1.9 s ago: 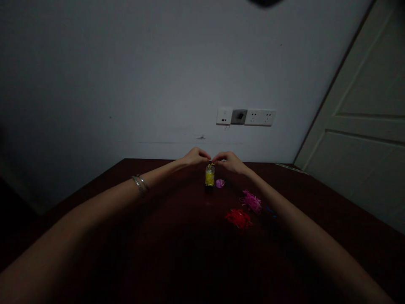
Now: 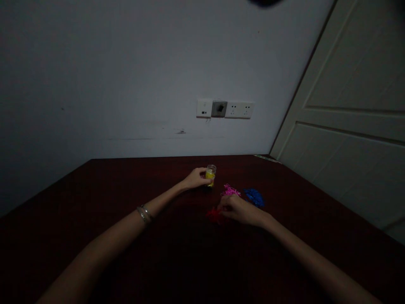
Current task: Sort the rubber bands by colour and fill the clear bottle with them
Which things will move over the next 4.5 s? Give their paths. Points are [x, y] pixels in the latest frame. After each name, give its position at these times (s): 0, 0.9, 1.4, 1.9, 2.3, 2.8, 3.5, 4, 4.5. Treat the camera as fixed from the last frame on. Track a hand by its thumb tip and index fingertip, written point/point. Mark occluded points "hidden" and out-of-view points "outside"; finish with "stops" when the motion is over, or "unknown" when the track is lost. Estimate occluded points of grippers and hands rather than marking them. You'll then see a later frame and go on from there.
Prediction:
red rubber bands: [216, 214] [217, 167] [211, 168] [208, 174] [218, 216] [218, 216] [218, 216] [216, 216] [214, 214]
left hand: [213, 181]/[213, 177] [214, 183]/[216, 177] [212, 183]/[213, 177] [211, 182]/[212, 177] [212, 182]/[212, 178] [211, 184]/[211, 170] [207, 196]/[206, 190] [214, 220]/[218, 218] [206, 213]/[209, 214]
right hand: [221, 213]/[218, 215] [217, 166]/[216, 168] [212, 168]/[212, 169] [200, 165]/[204, 171] [218, 155]/[218, 166] [222, 194]/[220, 194] [226, 210]/[224, 213] [222, 225]/[218, 222] [222, 221]/[218, 220]

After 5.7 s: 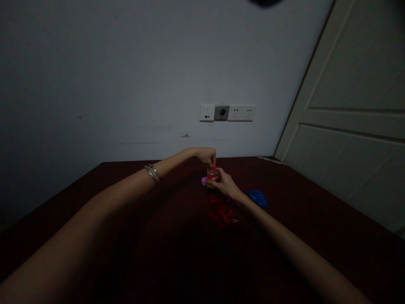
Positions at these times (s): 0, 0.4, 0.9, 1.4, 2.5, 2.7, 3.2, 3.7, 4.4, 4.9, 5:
red rubber bands: [213, 172] [213, 173] [212, 175] [224, 215] [224, 215] [224, 215] [225, 216] [220, 216] [223, 190] [213, 171] [213, 172]
left hand: [209, 168]/[214, 170] [210, 170]/[212, 174] [207, 166]/[211, 168] [207, 179]/[210, 167] [212, 199]/[211, 201] [211, 203]/[211, 205] [212, 206]/[212, 208] [214, 181]/[207, 165] [217, 179]/[213, 174] stops
right hand: [210, 182]/[212, 171] [210, 182]/[212, 175] [209, 181]/[211, 173] [222, 187]/[213, 176] [222, 185]/[220, 188] [228, 190]/[225, 191] [229, 228]/[222, 212] [227, 218]/[225, 222] [221, 191]/[219, 189] [214, 166]/[212, 165] [215, 167]/[213, 168]

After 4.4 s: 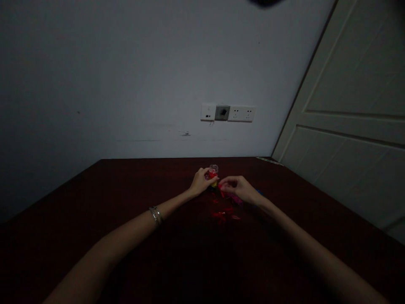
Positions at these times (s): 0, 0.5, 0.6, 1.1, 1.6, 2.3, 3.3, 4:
red rubber bands: [223, 188] [214, 169] [213, 170] [212, 173] [222, 213] stops
left hand: [217, 178]/[213, 172] [218, 178]/[214, 172] [218, 178]/[214, 172] [218, 178]/[214, 172] [218, 178]/[214, 172] [210, 179]/[207, 172] [213, 201]/[213, 202] [206, 199]/[208, 198]
right hand: [222, 189]/[219, 187] [215, 165]/[213, 164] [215, 166]/[214, 166] [214, 159]/[213, 165] [228, 170]/[226, 174] [226, 195]/[219, 194] [235, 212]/[226, 207] [224, 228]/[216, 207]

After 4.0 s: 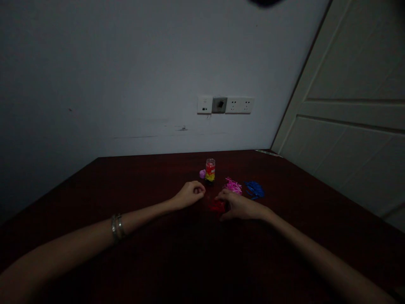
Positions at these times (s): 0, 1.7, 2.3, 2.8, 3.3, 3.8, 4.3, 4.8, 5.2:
red rubber bands: [218, 205] [210, 165] [213, 205] [213, 205] [213, 205] [214, 204] [212, 206] [207, 209] [216, 157]
left hand: [203, 193]/[206, 193] [216, 173]/[214, 166] [212, 177]/[208, 168] [201, 202]/[213, 199] [213, 225]/[219, 199] [212, 216]/[217, 201] [196, 198]/[202, 195] [208, 178]/[202, 159] [216, 172]/[209, 156]
right hand: [222, 221]/[214, 201] [207, 156]/[210, 162] [227, 170]/[225, 172] [227, 189]/[224, 190] [224, 184]/[219, 182] [223, 215]/[216, 197] [212, 217]/[205, 207] [216, 209]/[209, 212] [216, 160]/[215, 162]

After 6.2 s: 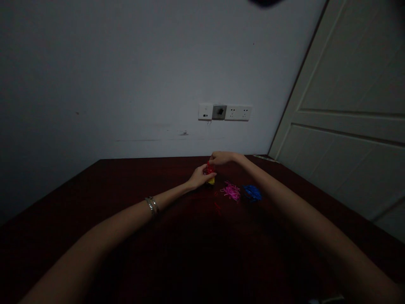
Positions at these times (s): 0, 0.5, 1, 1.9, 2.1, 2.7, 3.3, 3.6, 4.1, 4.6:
red rubber bands: [209, 168] [210, 170] [212, 171] [211, 171] [211, 171] [211, 171] [211, 172] [210, 174] [211, 172] [218, 170]
left hand: [216, 174]/[214, 169] [217, 177]/[214, 166] [201, 193]/[200, 184] [217, 179]/[210, 165] [217, 178]/[213, 168] [216, 178]/[214, 174] [217, 178]/[215, 175] [216, 178]/[215, 171] [217, 178]/[214, 175] [223, 175]/[218, 171]
right hand: [212, 163]/[213, 169] [222, 164]/[221, 168] [222, 196]/[214, 195] [222, 207]/[218, 209] [221, 205]/[218, 209] [221, 181]/[217, 181] [209, 161]/[209, 168] [205, 166]/[204, 169] [222, 162]/[222, 166] [235, 197]/[235, 197]

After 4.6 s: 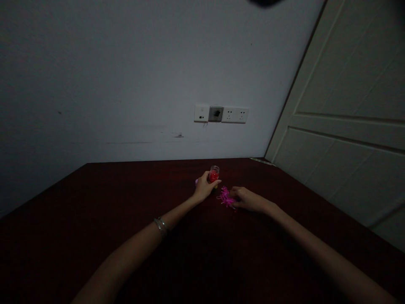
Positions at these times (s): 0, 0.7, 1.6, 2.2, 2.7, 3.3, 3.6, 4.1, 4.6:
pink rubber bands: [227, 197] [226, 198] [219, 163] [217, 167] [221, 180] [227, 198] [227, 198] [227, 200] [222, 202]
left hand: [220, 181]/[214, 176] [221, 181]/[216, 178] [221, 182]/[216, 177] [221, 182]/[217, 177] [221, 181]/[216, 178] [219, 183]/[215, 172] [216, 187]/[209, 172] [218, 214]/[213, 205] [214, 202]/[215, 203]
right hand: [232, 204]/[232, 204] [230, 202]/[229, 202] [220, 163]/[218, 164] [219, 168]/[217, 170] unknown

